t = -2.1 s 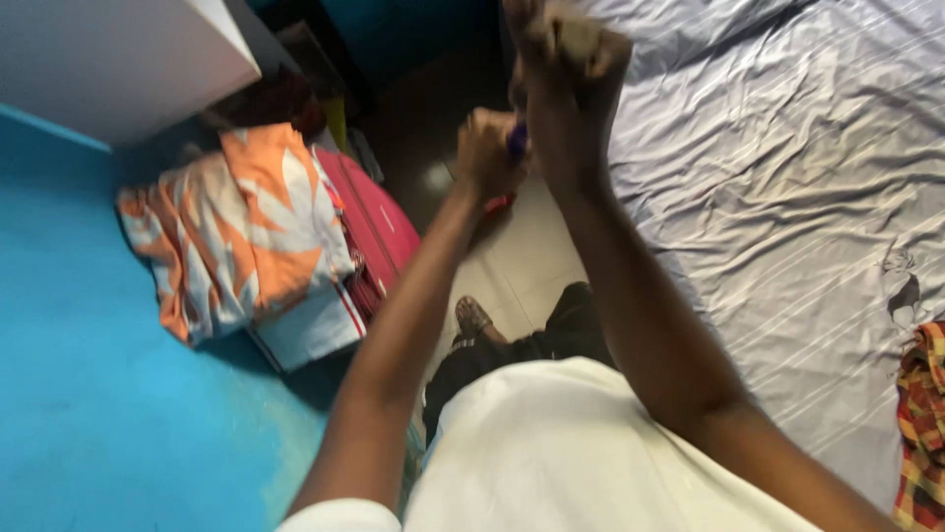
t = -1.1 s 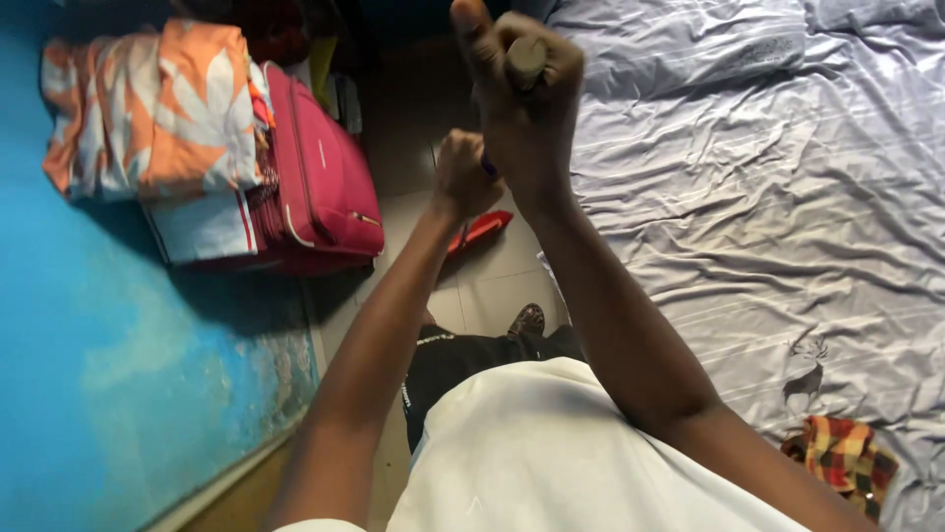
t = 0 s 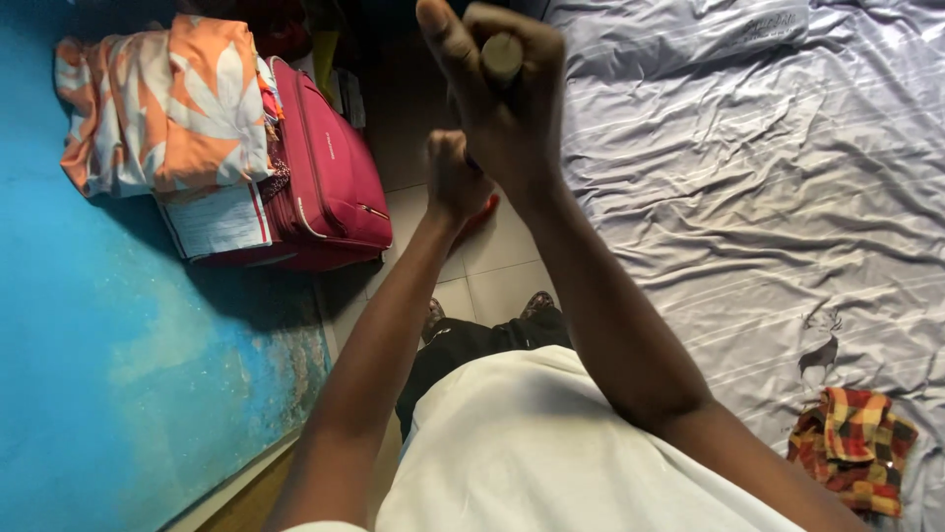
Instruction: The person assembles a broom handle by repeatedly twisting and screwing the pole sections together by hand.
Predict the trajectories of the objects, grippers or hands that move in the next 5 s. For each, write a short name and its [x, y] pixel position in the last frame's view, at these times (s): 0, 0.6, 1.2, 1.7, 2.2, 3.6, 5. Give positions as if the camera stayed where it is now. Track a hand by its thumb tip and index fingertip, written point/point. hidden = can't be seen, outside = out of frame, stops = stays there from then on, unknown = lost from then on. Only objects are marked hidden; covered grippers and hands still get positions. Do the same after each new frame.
broom with red head and purple handle: [472, 166] [461, 129] [553, 131] [519, 126] [603, 168] [429, 143] [391, 178]
left hand: [492, 152]/[478, 156] [498, 157]/[489, 145] [565, 132]/[549, 134] [547, 158]/[547, 150] [626, 177]/[591, 176] [467, 142]/[467, 137] [427, 179]/[422, 176]
right hand: [430, 18]/[468, 91] [476, 134]/[493, 165] [596, 42]/[593, 81] [553, 146]/[557, 171] [674, 33]/[661, 97] [435, 110]/[462, 132] [358, 150]/[390, 169]

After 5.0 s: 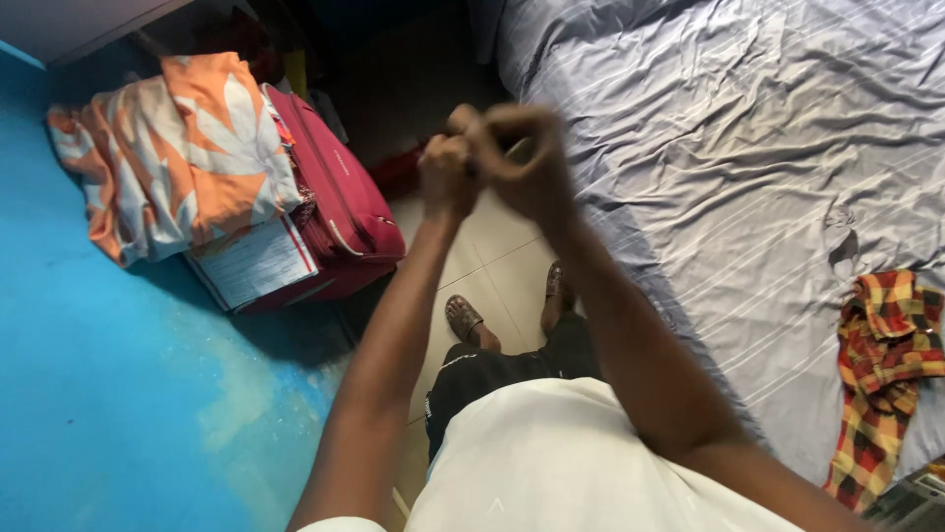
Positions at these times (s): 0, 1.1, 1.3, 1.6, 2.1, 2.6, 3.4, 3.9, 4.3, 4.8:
broom with red head and purple handle: [464, 163] [522, 217] [626, 268] [679, 313] [619, 347] [659, 409] outside outside outside outside
left hand: [475, 162]/[470, 160] [528, 201]/[517, 201] [604, 241]/[593, 248] [640, 263]/[617, 272] [604, 300]/[596, 291] [625, 351]/[610, 350] [565, 432]/[555, 426] [481, 453]/[476, 432] [517, 480]/[498, 494] [510, 460]/[493, 455]
right hand: [470, 127]/[497, 143] [545, 224]/[559, 242] [668, 218]/[680, 260] [797, 319]/[785, 332] [668, 374]/[676, 378] [749, 444]/[757, 450] outside outside outside outside

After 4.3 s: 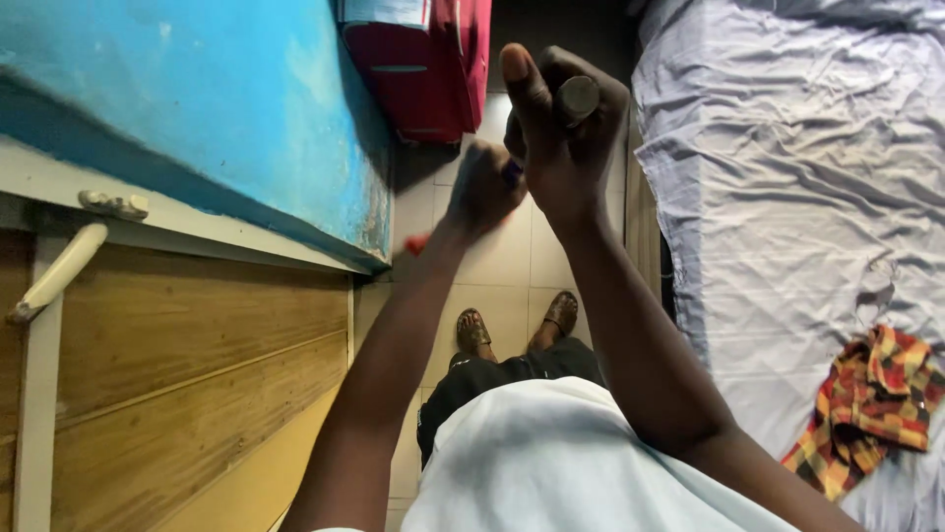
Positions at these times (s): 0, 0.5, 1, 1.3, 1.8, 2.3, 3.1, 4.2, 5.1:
broom with red head and purple handle: [509, 173] [487, 177] [574, 168] [581, 179] [680, 207] [607, 157] [728, 175] [782, 183] [895, 253]
left hand: [525, 176]/[503, 180] [522, 178]/[509, 173] [578, 168]/[565, 170] [582, 186]/[579, 177] [674, 208]/[640, 217] [593, 198]/[602, 178] [706, 175]/[693, 170] [752, 188]/[748, 176] [843, 256]/[828, 247]
right hand: [512, 69]/[530, 127] [487, 133]/[502, 172] [630, 99]/[627, 144] [625, 159]/[615, 195] [798, 96]/[763, 149] [619, 193]/[629, 212] [857, 112]/[830, 166] [917, 132]/[887, 181] outside

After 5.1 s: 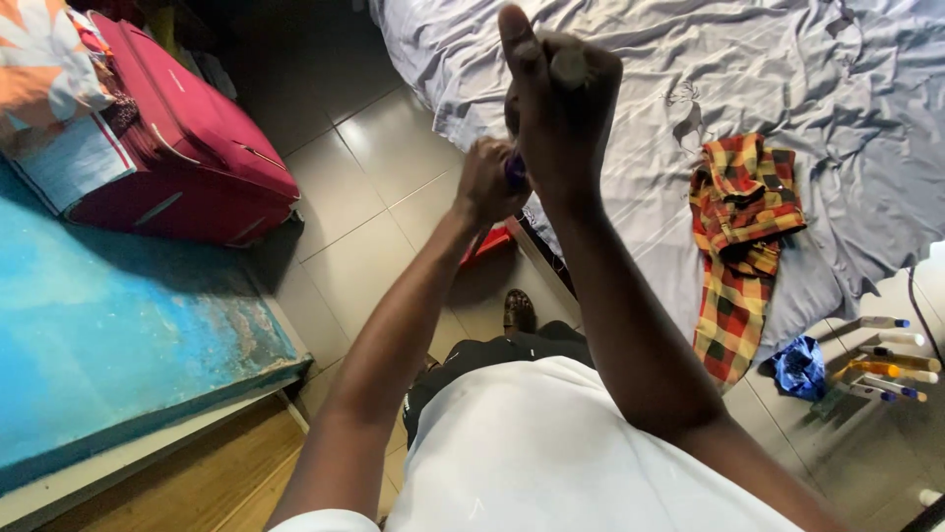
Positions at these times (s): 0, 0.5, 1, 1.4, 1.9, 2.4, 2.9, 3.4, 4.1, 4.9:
broom with red head and purple handle: [514, 170] [416, 166] [490, 204] [394, 194] [399, 208] [333, 229] [318, 219] [329, 250] [293, 285] [193, 365]
left hand: [529, 170]/[513, 172] [452, 164]/[446, 160] [515, 200]/[491, 204] [430, 174]/[422, 167] [425, 198]/[421, 195] [378, 186]/[362, 173] [370, 219]/[355, 225] [373, 222]/[363, 230] [344, 259]/[336, 270] [263, 304]/[259, 320]
right hand: [511, 21]/[527, 96] [437, 177]/[456, 193] [467, 80]/[500, 152] [367, 146]/[405, 187] [380, 147]/[385, 167] [227, 142]/[295, 168] [301, 276]/[334, 284] [191, 192]/[264, 224] [131, 256]/[218, 275] [34, 423]/[89, 419]

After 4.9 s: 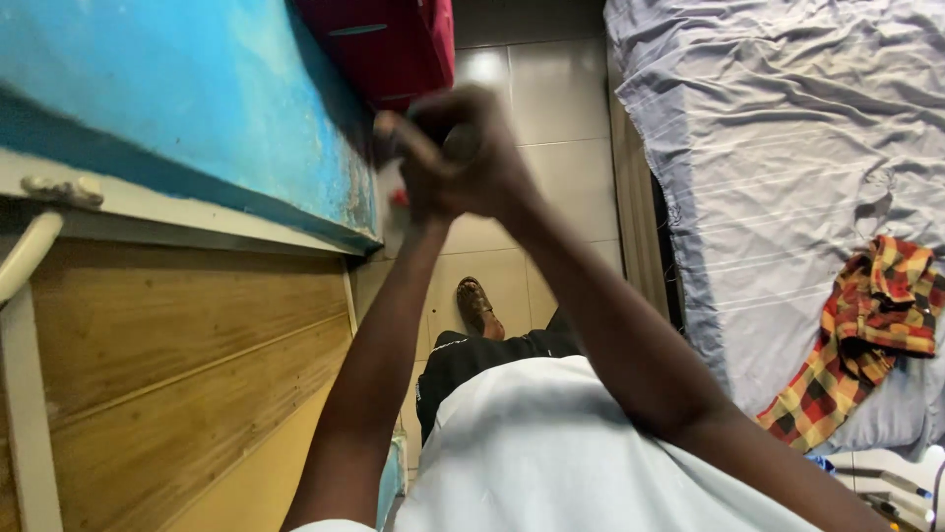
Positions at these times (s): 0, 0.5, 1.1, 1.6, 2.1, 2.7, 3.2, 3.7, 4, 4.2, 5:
broom with red head and purple handle: [431, 170] [455, 152] [557, 216] [590, 231] [752, 322] [684, 246] [661, 221] [647, 224] [645, 224] [645, 225] [814, 304]
left hand: [468, 156]/[452, 169] [485, 136]/[465, 140] [562, 198]/[547, 205] [591, 236]/[582, 220] [719, 286]/[707, 286] [683, 229]/[680, 218] [645, 240]/[645, 220] [641, 239]/[637, 218] [639, 242]/[635, 220] [638, 246]/[636, 220] [784, 266]/[770, 267]
right hand: [391, 129]/[412, 155] [453, 79]/[474, 100] [551, 121]/[578, 175] [632, 278]/[645, 294] [870, 295]/[856, 336] [749, 278]/[737, 279] [693, 272]/[691, 291] [680, 271]/[684, 293] [676, 274]/[680, 296] [674, 275]/[678, 296] outside

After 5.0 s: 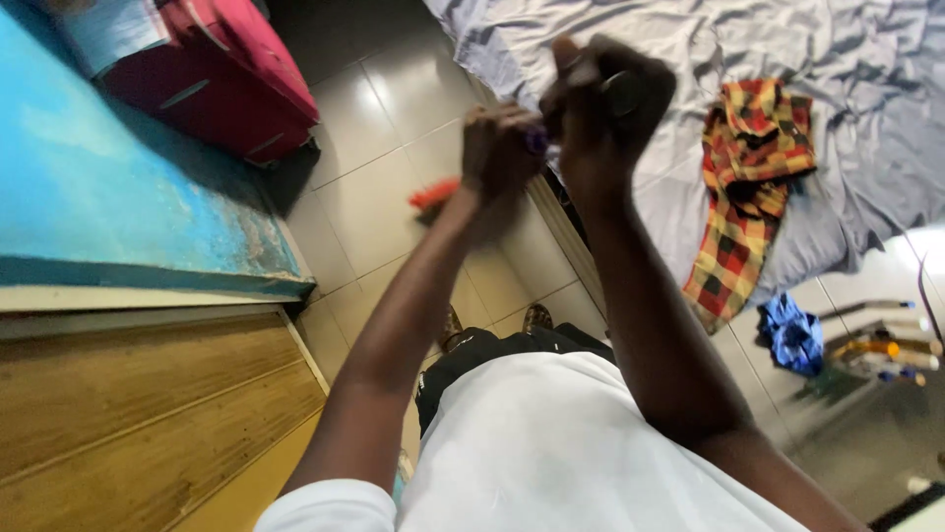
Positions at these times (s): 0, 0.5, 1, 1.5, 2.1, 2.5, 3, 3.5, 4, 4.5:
broom with red head and purple handle: [533, 140] [510, 161] [558, 158] [468, 165] [506, 212] [430, 221] [504, 275] [368, 295] [412, 348] [392, 387]
left hand: [540, 128]/[532, 135] [528, 164]/[520, 164] [584, 156]/[550, 175] [489, 190]/[479, 177] [509, 189]/[487, 196] [453, 235]/[443, 217] [521, 244]/[497, 256] [401, 269]/[390, 251] [441, 312]/[421, 314] [420, 339]/[404, 341]
right hand: [569, 55]/[573, 98] [531, 139]/[535, 173] unknown

